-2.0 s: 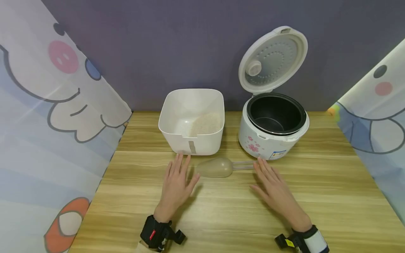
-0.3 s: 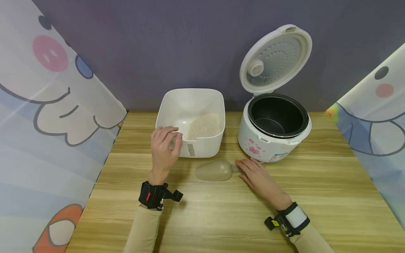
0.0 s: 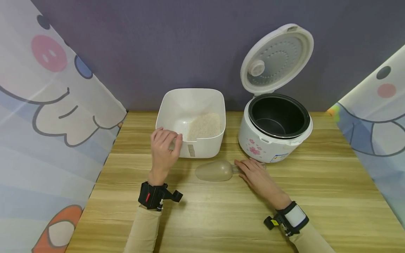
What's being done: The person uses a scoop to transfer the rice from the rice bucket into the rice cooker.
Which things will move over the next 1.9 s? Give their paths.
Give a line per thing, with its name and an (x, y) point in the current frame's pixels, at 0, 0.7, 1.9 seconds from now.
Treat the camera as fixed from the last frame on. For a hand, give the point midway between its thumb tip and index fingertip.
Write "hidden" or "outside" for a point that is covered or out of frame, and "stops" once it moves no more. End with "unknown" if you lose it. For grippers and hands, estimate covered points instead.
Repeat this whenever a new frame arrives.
clear plastic scoop: (222, 170) (225, 168) (212, 114)
right hand: (238, 171) (242, 171) (235, 110)

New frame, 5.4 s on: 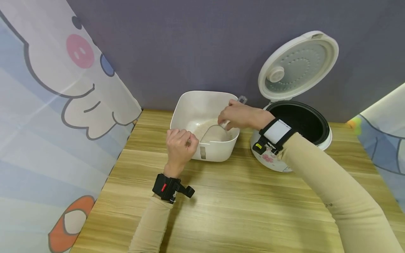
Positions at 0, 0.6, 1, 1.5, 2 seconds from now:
clear plastic scoop: (217, 131) (214, 129) (211, 129) (211, 125) (218, 116)
right hand: (224, 129) (222, 125) (219, 126) (222, 124) (234, 114)

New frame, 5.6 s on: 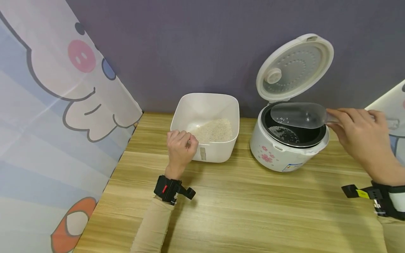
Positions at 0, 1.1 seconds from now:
clear plastic scoop: (307, 115) (246, 102)
right hand: (337, 115) (268, 98)

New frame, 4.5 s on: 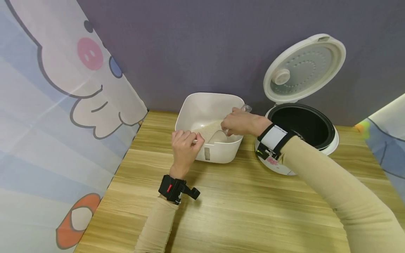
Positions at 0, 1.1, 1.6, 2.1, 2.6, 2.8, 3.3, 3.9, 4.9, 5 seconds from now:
clear plastic scoop: (221, 136) (211, 135) (209, 132) (208, 127) (207, 126) (207, 125) (211, 122) (219, 121) (262, 117) (271, 117)
right hand: (228, 136) (217, 135) (216, 131) (217, 125) (219, 123) (220, 122) (224, 120) (234, 119) (284, 117) (293, 117)

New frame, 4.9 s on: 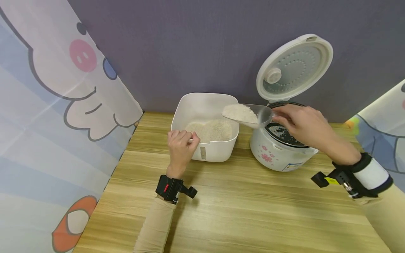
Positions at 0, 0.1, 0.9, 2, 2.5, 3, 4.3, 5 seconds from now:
clear plastic scoop: (255, 115) (263, 116) (305, 120) (319, 114) (319, 110) (310, 119) (303, 113) (257, 111)
right hand: (276, 115) (285, 115) (334, 122) (351, 113) (351, 109) (343, 123) (332, 119) (280, 114)

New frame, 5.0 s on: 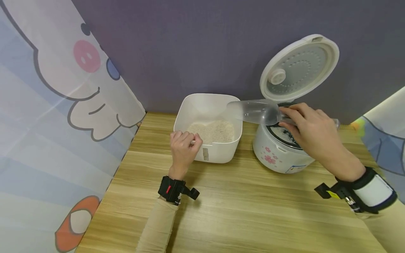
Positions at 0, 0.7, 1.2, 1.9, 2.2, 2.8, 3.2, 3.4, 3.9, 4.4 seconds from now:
clear plastic scoop: (261, 112) (231, 113) (219, 120) (220, 119) (224, 120) (225, 125) (225, 130) (225, 130) (217, 134) (211, 137)
right hand: (284, 115) (250, 108) (229, 113) (226, 109) (228, 109) (232, 114) (233, 121) (233, 121) (227, 132) (219, 139)

